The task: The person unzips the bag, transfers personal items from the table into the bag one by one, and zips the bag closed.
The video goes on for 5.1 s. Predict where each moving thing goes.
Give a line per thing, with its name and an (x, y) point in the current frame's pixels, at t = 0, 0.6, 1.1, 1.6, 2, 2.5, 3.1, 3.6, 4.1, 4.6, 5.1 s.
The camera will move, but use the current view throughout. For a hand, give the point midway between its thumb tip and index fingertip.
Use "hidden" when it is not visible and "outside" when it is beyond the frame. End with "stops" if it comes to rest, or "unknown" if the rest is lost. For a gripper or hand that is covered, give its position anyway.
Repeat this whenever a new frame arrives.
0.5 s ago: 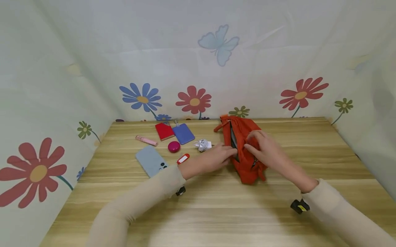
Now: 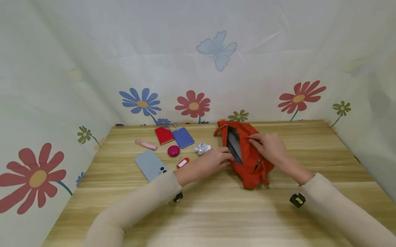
light blue smartphone: (151, 166) (151, 166) (151, 166) (152, 166) (152, 165) (149, 166) (144, 164) (141, 161) (161, 155) (191, 151) (224, 145)
left hand: (228, 161) (201, 156) (160, 156) (160, 164) (160, 166) (155, 173) (147, 168) (141, 163) (155, 162) (181, 160) (214, 152)
right hand: (243, 140) (245, 133) stops

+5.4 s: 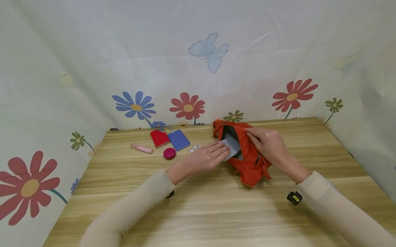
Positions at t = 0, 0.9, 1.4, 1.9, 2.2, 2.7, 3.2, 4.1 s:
left hand: (221, 153) (229, 153) (228, 147) (209, 144) (183, 143) (155, 144) (163, 137) (164, 138)

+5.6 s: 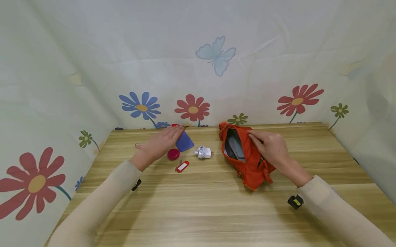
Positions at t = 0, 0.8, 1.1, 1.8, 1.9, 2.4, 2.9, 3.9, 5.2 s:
small red booklet: (176, 128) (219, 139) (227, 141) (237, 144) stops
left hand: (175, 137) (214, 150) (221, 151) (236, 150) (237, 150) (233, 156) (223, 150) (175, 148) (186, 148)

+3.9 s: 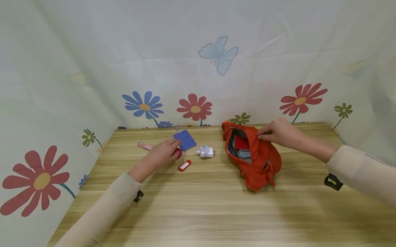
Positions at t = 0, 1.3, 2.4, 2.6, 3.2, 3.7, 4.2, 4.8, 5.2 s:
blue card holder: (185, 140) (188, 141) (204, 128) (215, 135) (229, 142) (242, 147) (241, 144) stops
left hand: (177, 147) (188, 147) (198, 132) (207, 139) (221, 146) (233, 151) (238, 149) (232, 154) (220, 140)
right hand: (252, 138) (251, 136) (250, 135) (252, 136) (245, 141) (248, 134) (247, 135) (246, 133) (243, 137)

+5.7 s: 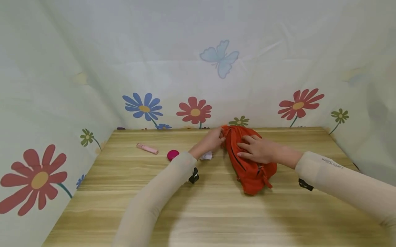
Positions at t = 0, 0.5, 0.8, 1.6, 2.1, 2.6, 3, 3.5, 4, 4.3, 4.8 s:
left hand: (221, 135) (222, 137) (220, 135) (221, 135) (220, 145) (221, 150) (219, 155) (220, 163) (217, 169) (218, 171) (220, 180)
right hand: (233, 148) (231, 147) (233, 134) (228, 137) (229, 138) (229, 144) (229, 144) (229, 148) (229, 148) (226, 143) (226, 141)

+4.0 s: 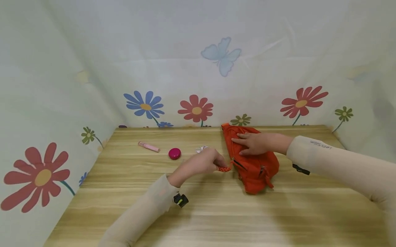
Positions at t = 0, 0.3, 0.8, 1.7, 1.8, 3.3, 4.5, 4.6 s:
left hand: (218, 167) (219, 170) (221, 179) (233, 169) (244, 174) (244, 140) (243, 132) (243, 132)
right hand: (231, 147) (228, 141) (227, 139) (252, 150) (252, 152) (246, 155) (247, 161) (246, 162)

